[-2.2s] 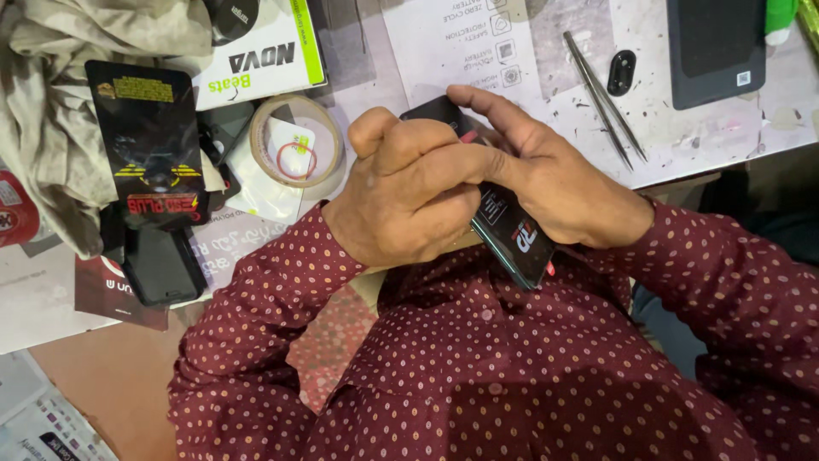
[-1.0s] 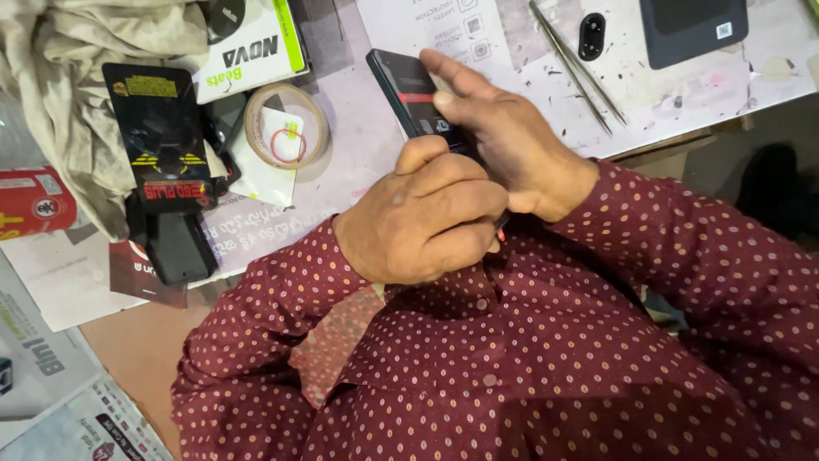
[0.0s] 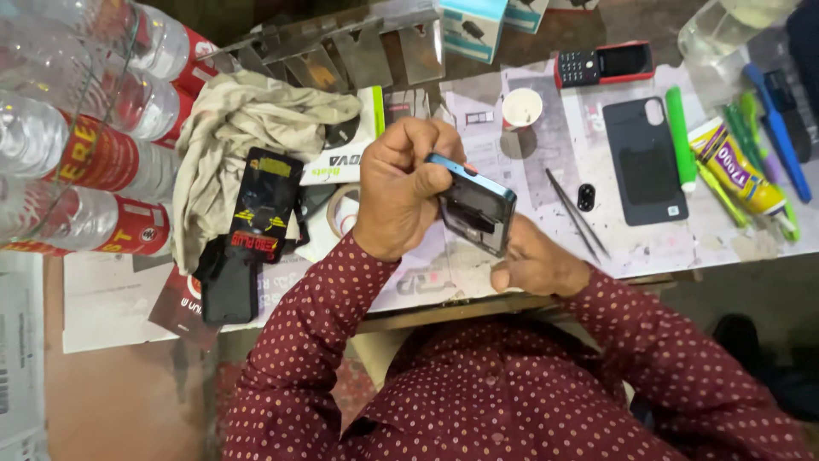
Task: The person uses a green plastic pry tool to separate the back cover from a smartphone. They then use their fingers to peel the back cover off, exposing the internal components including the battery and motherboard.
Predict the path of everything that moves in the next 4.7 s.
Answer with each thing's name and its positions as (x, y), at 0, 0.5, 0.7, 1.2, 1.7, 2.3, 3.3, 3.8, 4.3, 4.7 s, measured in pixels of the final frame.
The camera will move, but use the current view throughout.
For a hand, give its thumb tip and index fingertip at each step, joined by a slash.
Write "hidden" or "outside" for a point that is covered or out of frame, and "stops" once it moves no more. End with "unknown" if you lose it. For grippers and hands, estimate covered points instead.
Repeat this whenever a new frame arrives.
teal-framed smartphone: (473, 205) (474, 214) (475, 213) (479, 217) (478, 220) (474, 220) (466, 213) (485, 205) (499, 205) (503, 211)
left hand: (443, 178)/(422, 165) (460, 207)/(434, 176) (458, 204)/(434, 177) (461, 212)/(436, 181) (463, 216)/(434, 185) (461, 215)/(431, 185) (465, 222)/(427, 183) (482, 209)/(444, 175) (496, 198)/(465, 164) (501, 209)/(472, 179)
right hand: (500, 280)/(455, 194) (489, 271)/(455, 197) (494, 268)/(455, 201) (494, 267)/(456, 202) (500, 273)/(454, 205) (498, 269)/(459, 204) (484, 258)/(463, 194) (500, 245)/(480, 189) (518, 247)/(483, 219) (516, 251)/(484, 211)

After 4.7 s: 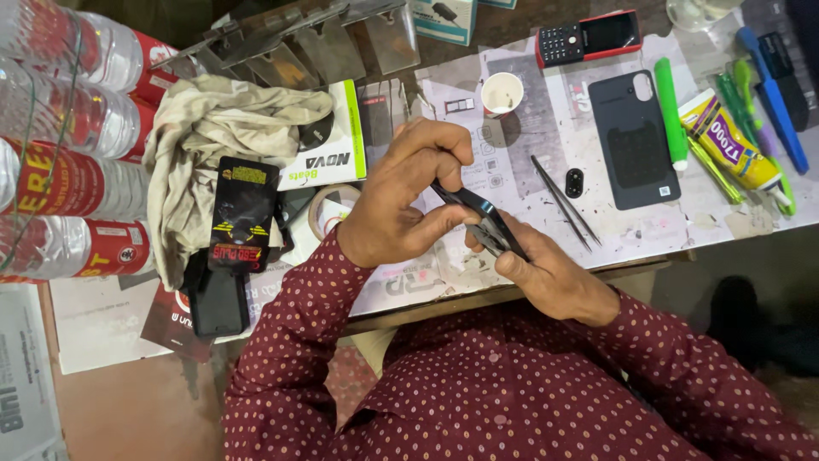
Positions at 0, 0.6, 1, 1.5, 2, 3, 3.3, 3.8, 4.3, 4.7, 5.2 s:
teal-framed smartphone: (484, 220) (487, 221) (483, 224) (484, 230) (485, 234) (484, 248) (485, 249) (498, 259) (480, 248) (481, 240) (472, 230)
left hand: (479, 221)/(447, 191) (493, 229)/(451, 197) (485, 232)/(456, 199) (472, 235)/(449, 205) (473, 234)/(455, 201) (467, 241)/(461, 209) (470, 237)/(467, 216) (492, 253)/(486, 219) (515, 298)/(504, 259) (514, 316)/(512, 278) (511, 305)/(520, 301)
right hand: (499, 261)/(468, 215) (504, 260)/(480, 205) (494, 256)/(479, 209) (486, 260)/(477, 211) (488, 269)/(478, 211) (489, 279)/(476, 233) (486, 275)/(470, 231) (519, 218)/(474, 231) (511, 208)/(465, 223) (520, 204)/(466, 208) (513, 208)/(465, 206)

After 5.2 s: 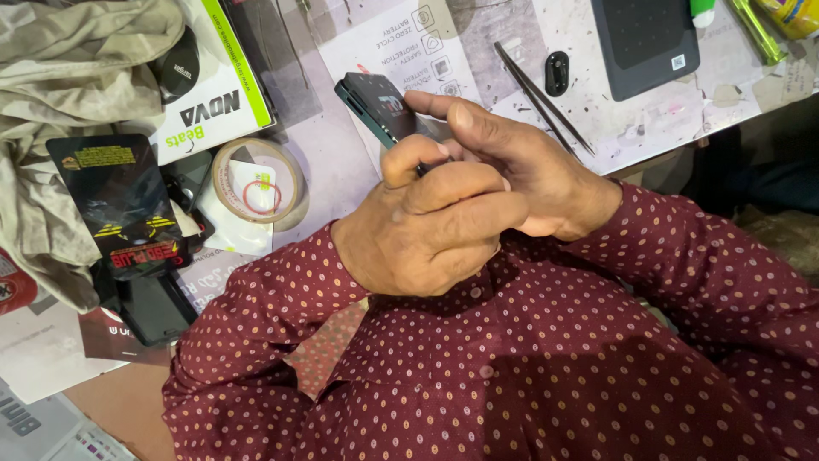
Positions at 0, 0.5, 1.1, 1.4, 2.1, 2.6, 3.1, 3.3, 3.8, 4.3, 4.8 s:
teal-framed smartphone: (412, 147) (412, 146) (418, 132) (424, 140) (410, 171) (418, 167) (412, 171) (408, 170) (407, 171) (402, 170) (402, 179)
left hand: (479, 240)/(488, 238) (488, 249)/(499, 249) (488, 256)/(497, 247) (487, 257)/(501, 248) (464, 278)/(468, 278) (459, 272)/(457, 269) (465, 274)/(446, 265) (454, 268)/(449, 263) (456, 273)/(450, 266) (457, 269)/(444, 268) (448, 268)/(445, 267)
right hand: (464, 105)/(402, 106) (445, 145)/(409, 103) (435, 165)/(409, 68) (439, 159)/(417, 73) (410, 166)/(389, 122) (414, 167)/(397, 114) (416, 176)/(399, 115) (414, 181)/(397, 116) (414, 181)/(391, 121) (413, 185)/(394, 119) (416, 191)/(391, 120)

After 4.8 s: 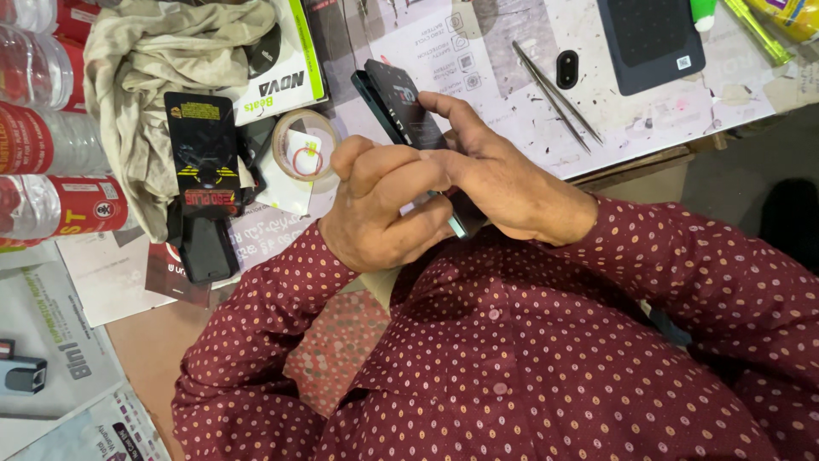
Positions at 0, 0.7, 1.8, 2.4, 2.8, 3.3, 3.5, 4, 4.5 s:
teal-framed smartphone: (417, 138) (416, 138) (405, 123) (408, 122) (406, 131) (381, 108) (399, 138) (424, 139) (429, 128)
left hand: (450, 218)/(444, 204) (462, 232)/(458, 221) (451, 212)/(443, 202) (457, 214)/(437, 190) (372, 124)/(337, 47) (405, 177)/(363, 48) (415, 191)/(352, 66) (451, 193)/(439, 152) (437, 198)/(450, 205)
right hand: (430, 154)/(417, 103) (439, 154)/(420, 129) (424, 122)/(412, 105) (422, 126)/(414, 103) (419, 164)/(405, 73) (424, 192)/(419, 43) (431, 198)/(423, 38) (451, 90)/(413, 107) (453, 159)/(426, 93)

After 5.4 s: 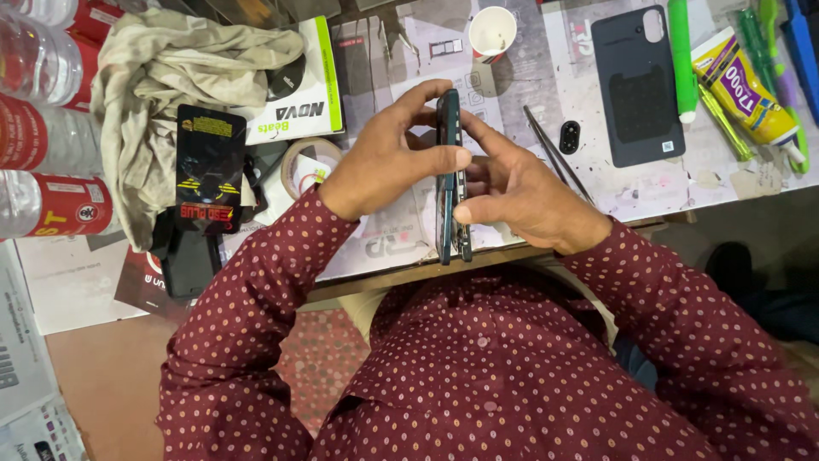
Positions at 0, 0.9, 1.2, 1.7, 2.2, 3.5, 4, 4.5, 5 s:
teal-framed smartphone: (453, 177) (451, 180) (459, 178) (467, 195) (431, 117) (428, 139) (429, 155) (435, 165) (438, 167)
left hand: (466, 160)/(452, 86) (443, 116)/(451, 94) (453, 131)/(441, 62) (467, 234)/(507, 168) (453, 169)/(432, 64) (449, 232)/(452, 226) (454, 249)/(463, 243) (466, 258)/(478, 252) (480, 255)/(485, 255)
right hand: (460, 215)/(453, 115) (455, 221)/(452, 115) (469, 215)/(454, 120) (494, 166)/(455, 147) (478, 157)/(453, 134) (452, 181)/(441, 117) (447, 183)/(434, 127) (457, 184)/(434, 143) (460, 180)/(436, 144)

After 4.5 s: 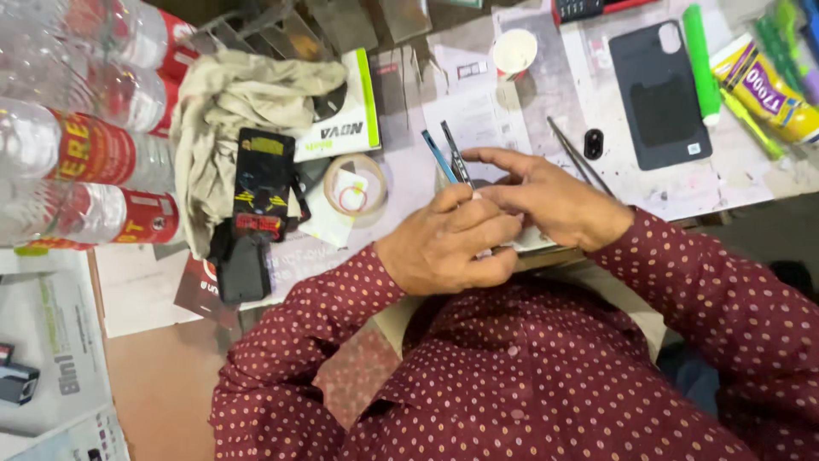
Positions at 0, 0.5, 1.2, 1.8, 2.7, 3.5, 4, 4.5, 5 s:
teal-framed smartphone: (461, 177) (463, 178) (462, 181) (462, 180) (480, 167) (486, 156) (492, 174) (502, 209) (495, 214)
left hand: (493, 264)/(504, 257) (506, 260)/(511, 259) (504, 256)/(500, 234) (503, 259)/(507, 252) (469, 198)/(416, 122) (483, 216)/(432, 120) (482, 238)/(436, 136) (487, 241)/(482, 140) (467, 228)/(491, 155)
right hand: (483, 194)/(461, 157) (486, 190)/(462, 158) (481, 185)/(465, 152) (486, 199)/(465, 164) (492, 216)/(488, 126) (490, 228)/(510, 105) (489, 246)/(522, 118) (493, 250)/(536, 134) (506, 231)/(474, 152)

